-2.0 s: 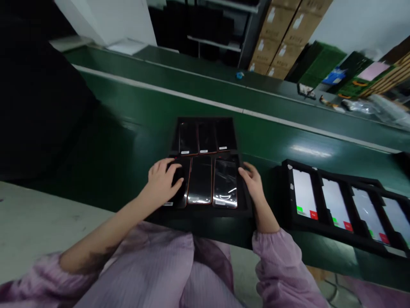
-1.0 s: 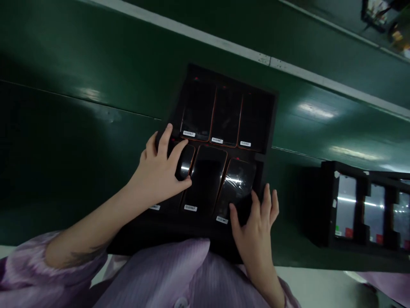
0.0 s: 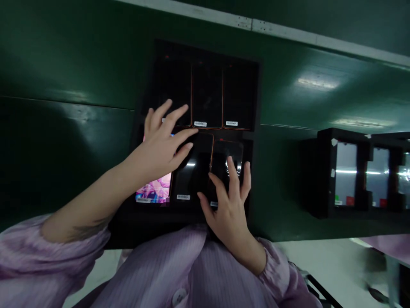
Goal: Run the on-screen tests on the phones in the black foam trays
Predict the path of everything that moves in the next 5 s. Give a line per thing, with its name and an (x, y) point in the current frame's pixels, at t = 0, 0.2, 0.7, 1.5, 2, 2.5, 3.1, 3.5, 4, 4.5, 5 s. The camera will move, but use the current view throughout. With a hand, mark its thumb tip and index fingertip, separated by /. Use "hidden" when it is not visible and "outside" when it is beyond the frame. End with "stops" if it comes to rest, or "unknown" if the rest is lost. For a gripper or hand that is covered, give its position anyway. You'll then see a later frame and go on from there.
left hand: (188, 142)/(198, 133) (193, 136)/(202, 134) (189, 138)/(198, 140) (148, 142)/(151, 113) (139, 182)/(116, 144) (147, 167)/(111, 121) (135, 166)/(116, 127) (133, 172)/(120, 130) (143, 203)/(117, 153) (155, 197)/(123, 146) (149, 183)/(120, 137)
right hand: (204, 190)/(208, 174) (206, 189)/(207, 173) (194, 182)/(204, 165) (226, 190)/(226, 176) (234, 196)/(224, 191) (231, 192)/(223, 189) (219, 179)/(216, 164) (231, 187)/(221, 182) (194, 204)/(188, 200) (197, 200)/(190, 190) (183, 192)/(181, 181)

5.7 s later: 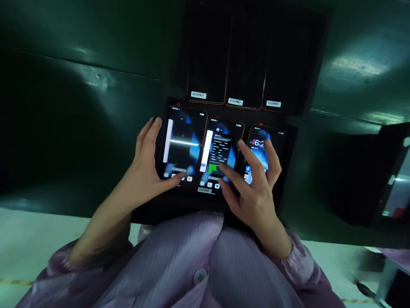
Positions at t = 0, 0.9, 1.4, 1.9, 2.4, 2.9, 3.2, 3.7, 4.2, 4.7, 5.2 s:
black foam tray holding six phones: (233, 110) (233, 110) (233, 110) (233, 110) (233, 110) (233, 110) (233, 110) (233, 110) (233, 110) (234, 114) (230, 164)
left hand: (187, 177)/(157, 116) (197, 163)/(162, 100) (199, 163)/(161, 99) (180, 151)/(152, 98) (175, 146)/(150, 97) (178, 143)/(159, 102) (177, 142)/(161, 103) (175, 138)/(159, 101) (175, 136)/(162, 101) (162, 107)/(155, 79) (175, 163)/(157, 121)
right hand: (222, 177)/(220, 166) (234, 170)/(231, 166) (232, 171)/(229, 163) (223, 173)/(223, 161) (277, 194)/(261, 188) (272, 195)/(263, 190) (269, 193)/(262, 182) (262, 185)/(259, 175) (267, 183)/(265, 170) (298, 164)/(314, 135) (297, 201)/(312, 173)

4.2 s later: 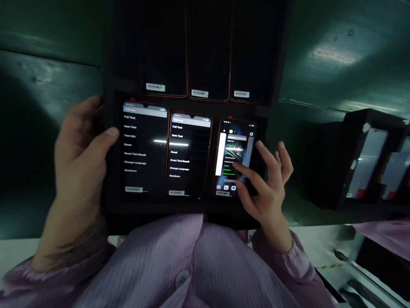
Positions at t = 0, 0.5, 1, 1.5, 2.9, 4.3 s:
black foam tray holding six phones: (196, 104) (197, 105) (196, 161) (198, 150) stops
left hand: (126, 134)/(104, 92) (99, 99)/(96, 65) (127, 166)/(92, 117) (171, 142)/(181, 93) (184, 80)/outside (140, 92)/(109, 35)
right hand: (237, 177)/(235, 165) (267, 155)/(281, 124) (266, 194)/(279, 164) (209, 162)/(212, 111) (231, 100)/(243, 85) (224, 105)/(263, 99)

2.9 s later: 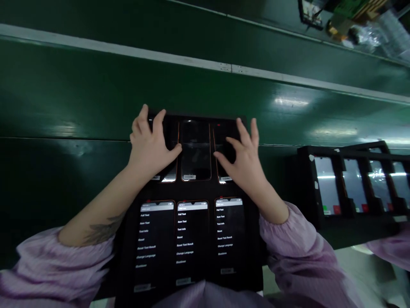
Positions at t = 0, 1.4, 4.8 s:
left hand: (182, 144)/(164, 109) (154, 156)/(137, 127) unknown
right hand: (214, 153)/(220, 142) (210, 155)/(236, 147) (165, 177)/(163, 175)

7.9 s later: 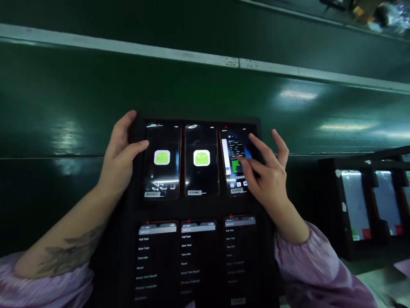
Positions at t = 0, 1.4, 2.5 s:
right hand: (244, 161)/(236, 161) (254, 156)/(243, 155) (217, 147)/(208, 141)

